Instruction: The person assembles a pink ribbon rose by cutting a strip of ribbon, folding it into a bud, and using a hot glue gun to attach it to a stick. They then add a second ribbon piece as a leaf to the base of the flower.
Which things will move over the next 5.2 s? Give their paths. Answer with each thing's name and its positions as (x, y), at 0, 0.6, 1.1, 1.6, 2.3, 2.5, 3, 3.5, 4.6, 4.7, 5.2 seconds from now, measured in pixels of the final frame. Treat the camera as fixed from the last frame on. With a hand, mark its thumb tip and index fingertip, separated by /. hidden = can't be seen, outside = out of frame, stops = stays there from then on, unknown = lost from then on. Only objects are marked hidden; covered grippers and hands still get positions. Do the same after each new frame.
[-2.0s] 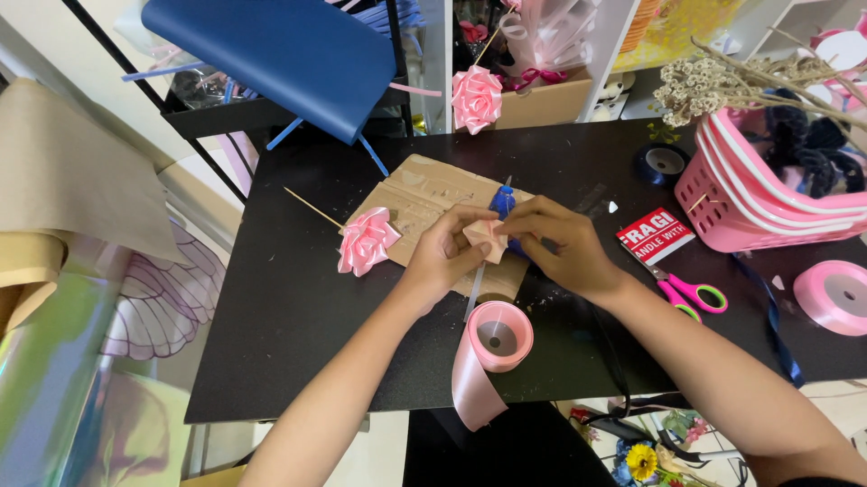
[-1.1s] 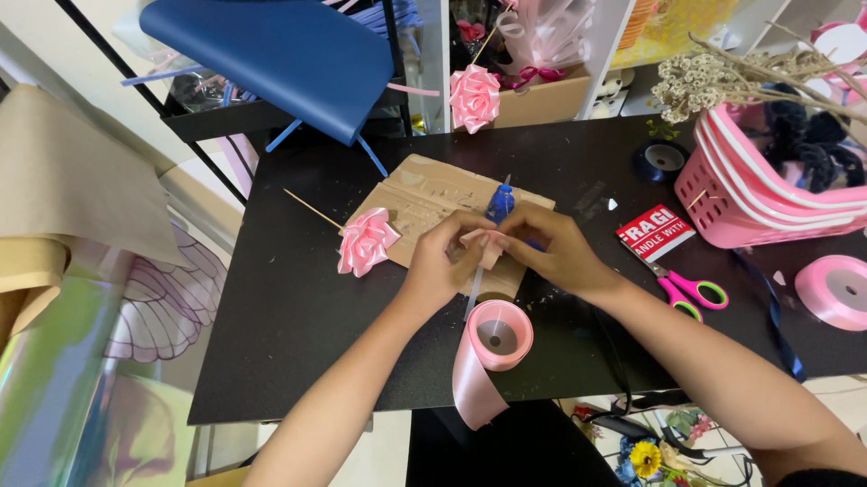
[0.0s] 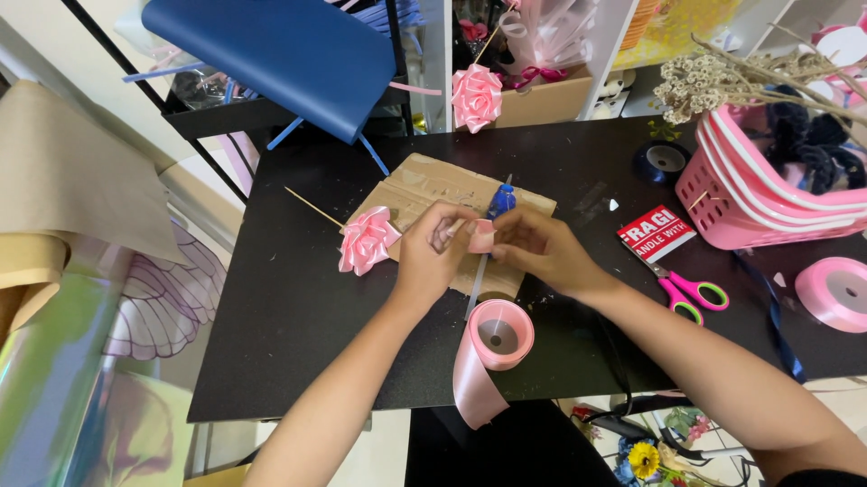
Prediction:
small folded pink ribbon petal: (481, 237) (491, 239) (494, 240) (491, 241) (490, 219) stops
left hand: (468, 224)/(472, 214) (486, 237)/(479, 227) (496, 236)/(495, 228) (490, 241)/(489, 234) (462, 236)/(478, 206) (464, 225)/(474, 200) (482, 231)/(487, 218) (485, 235)/(489, 223) (483, 228)/(481, 213) (480, 227)/(481, 214) (496, 244)/(486, 213)
right hand: (489, 250)/(484, 229) (499, 240)/(497, 225) (504, 246)/(500, 233) (502, 249)/(498, 238) (510, 232)/(508, 217) (511, 233)/(507, 213) (508, 227)/(511, 209) (496, 237)/(493, 227) (490, 246)/(485, 229) (492, 245)/(488, 233) (503, 234)/(503, 226)

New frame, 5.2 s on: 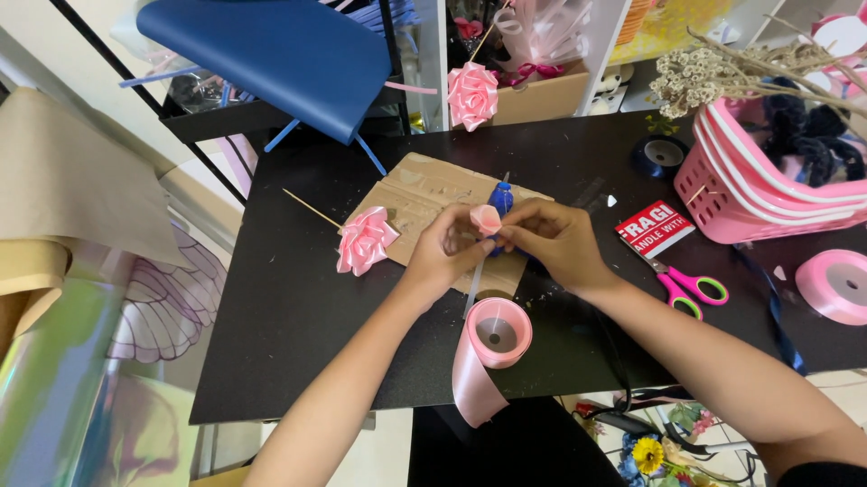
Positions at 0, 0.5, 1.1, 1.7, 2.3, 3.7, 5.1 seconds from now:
small folded pink ribbon petal: (485, 219) (484, 226) (459, 217) (445, 207) (426, 197) (429, 200) (482, 237)
blue hot glue gun: (501, 206) (501, 206) (498, 227) (511, 206) (522, 217) (509, 222) (504, 217)
left hand: (493, 242)/(483, 211) (491, 241)/(484, 229) (468, 227)/(465, 215) (451, 210)/(453, 199) (438, 204)/(439, 193) (439, 202)/(440, 192) (485, 238)/(485, 226)
right hand: (500, 233)/(499, 224) (497, 239)/(495, 230) (518, 275)/(531, 230) (526, 241)/(539, 208) (528, 251)/(538, 250) (526, 252)/(536, 257) (490, 252)/(491, 225)

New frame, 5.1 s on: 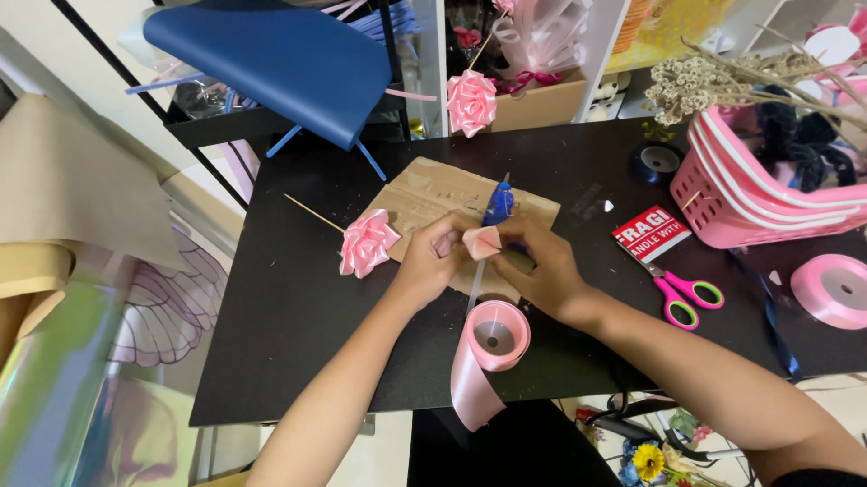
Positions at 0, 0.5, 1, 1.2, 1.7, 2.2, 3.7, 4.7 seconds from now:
small folded pink ribbon petal: (481, 242) (482, 237) (504, 216) (503, 215) (497, 220) (486, 236) (470, 225) (255, 157)
left hand: (484, 243)/(484, 231) (486, 241)/(487, 229) (453, 217)/(455, 206) (448, 211)/(462, 227) (487, 240)/(482, 210) (487, 244)/(480, 213) (469, 239)/(465, 199) (253, 180)/(246, 173)
right hand: (489, 257)/(489, 231) (489, 246)/(490, 242) (510, 229)/(510, 226) (508, 228)/(507, 225) (499, 235)/(500, 230) (491, 250)/(493, 242) (511, 230)/(512, 205) (507, 241)/(521, 212)

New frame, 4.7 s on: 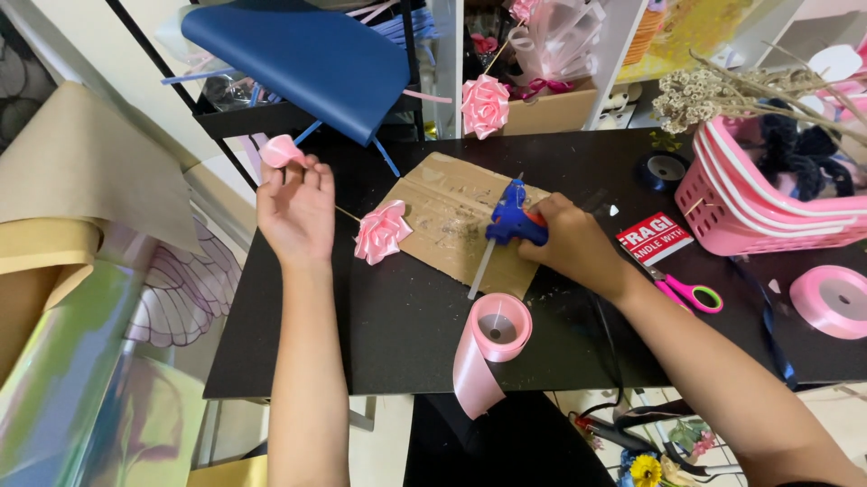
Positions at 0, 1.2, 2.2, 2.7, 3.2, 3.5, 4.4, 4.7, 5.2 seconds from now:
small folded pink ribbon petal: (280, 152) (441, 194) (442, 196) (430, 184) (347, 173) (275, 205) (238, 208) (248, 198) (480, 179)
blue hot glue gun: (511, 219) (521, 222) (526, 213) (544, 197) (510, 220) (502, 225) (532, 219) stops
pink ribbon rose on a stick: (382, 231) (382, 231) (382, 231) (382, 231) (382, 231) (382, 231) (365, 214) (423, 204) (584, 250)
left hand: (277, 174)/(271, 166) (433, 206)/(421, 171) (435, 206)/(426, 175) (418, 195)/(411, 167) (332, 183)/(334, 154) (257, 216)/(258, 189) (219, 222)/(223, 197) (231, 211)/(233, 186) (462, 195)/(450, 136)
right hand: (520, 246)/(535, 218) (542, 252)/(535, 251) (552, 245)/(537, 233) (551, 236)/(551, 228) (519, 245)/(524, 215) (483, 216)/(477, 189) (332, 209)/(322, 216) (385, 210)/(356, 211) (524, 282)/(494, 269)

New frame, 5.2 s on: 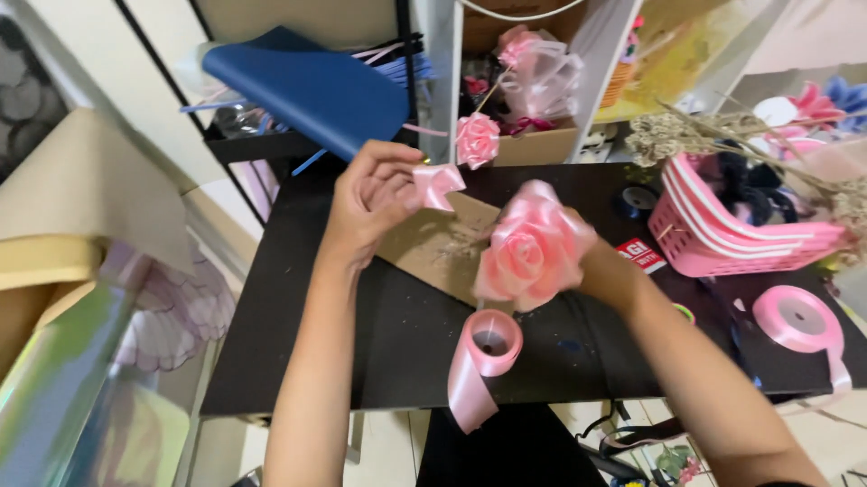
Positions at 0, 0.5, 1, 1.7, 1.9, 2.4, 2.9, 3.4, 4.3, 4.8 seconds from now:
small folded pink ribbon petal: (438, 185) (491, 214) (494, 221) (498, 226) (497, 227) (493, 226) (488, 229) (482, 229) (480, 230) (483, 217)
pink ribbon rose on a stick: (531, 249) (548, 252) (556, 250) (539, 244) (538, 245) (535, 241) (530, 240) (522, 242) (517, 245) (517, 230)
left hand: (421, 198)/(411, 148) (481, 231)/(464, 186) (486, 237)/(468, 193) (495, 244)/(480, 201) (497, 245)/(483, 204) (492, 241)/(494, 202) (490, 246)/(497, 207) (493, 248)/(497, 212) (480, 238)/(487, 224) (460, 222)/(482, 188)
right hand: (477, 277)/(450, 264) (500, 287)/(485, 276) (507, 279)/(501, 270) (508, 271)/(513, 265) (509, 267)/(516, 264) (510, 264)/(524, 264) (517, 260)/(535, 264) (518, 258)/(541, 265) (511, 261)/(533, 262) (518, 235)/(539, 247)

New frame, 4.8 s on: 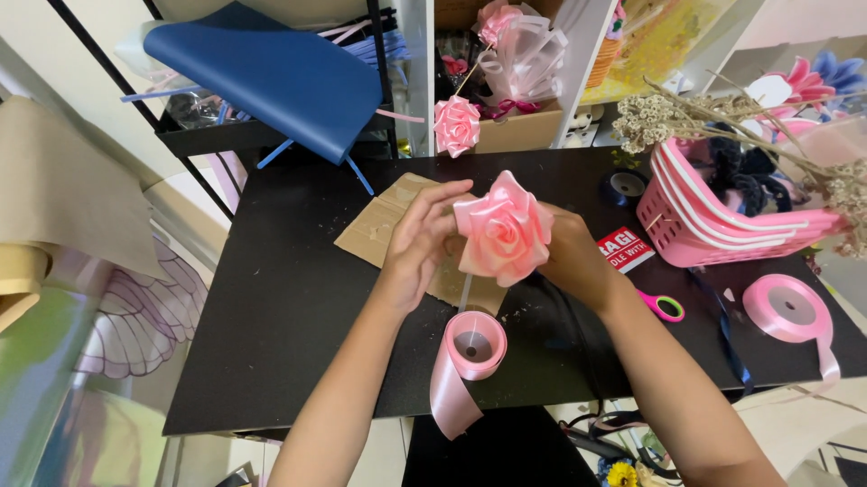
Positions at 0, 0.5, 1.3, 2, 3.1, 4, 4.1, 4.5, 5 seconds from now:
pink ribbon rose on a stick: (503, 230) (503, 230) (552, 198) (514, 235) (532, 212) (532, 195) (531, 198) (515, 224) (492, 245)
left hand: (439, 226)/(464, 185) (447, 215)/(470, 193) (437, 203)/(453, 209) (460, 228)/(472, 182) (472, 226)/(480, 195) (454, 222)/(455, 219) (455, 222)/(448, 220) (483, 232)/(465, 189) (497, 249)/(499, 203)
right hand: (504, 235)/(526, 246) (508, 235)/(533, 248) (514, 206)/(520, 223) (518, 230)/(531, 240) (525, 211)/(525, 196) (530, 204)/(530, 188) (531, 203)/(534, 188) (514, 225)/(513, 214) (498, 242)/(503, 252)

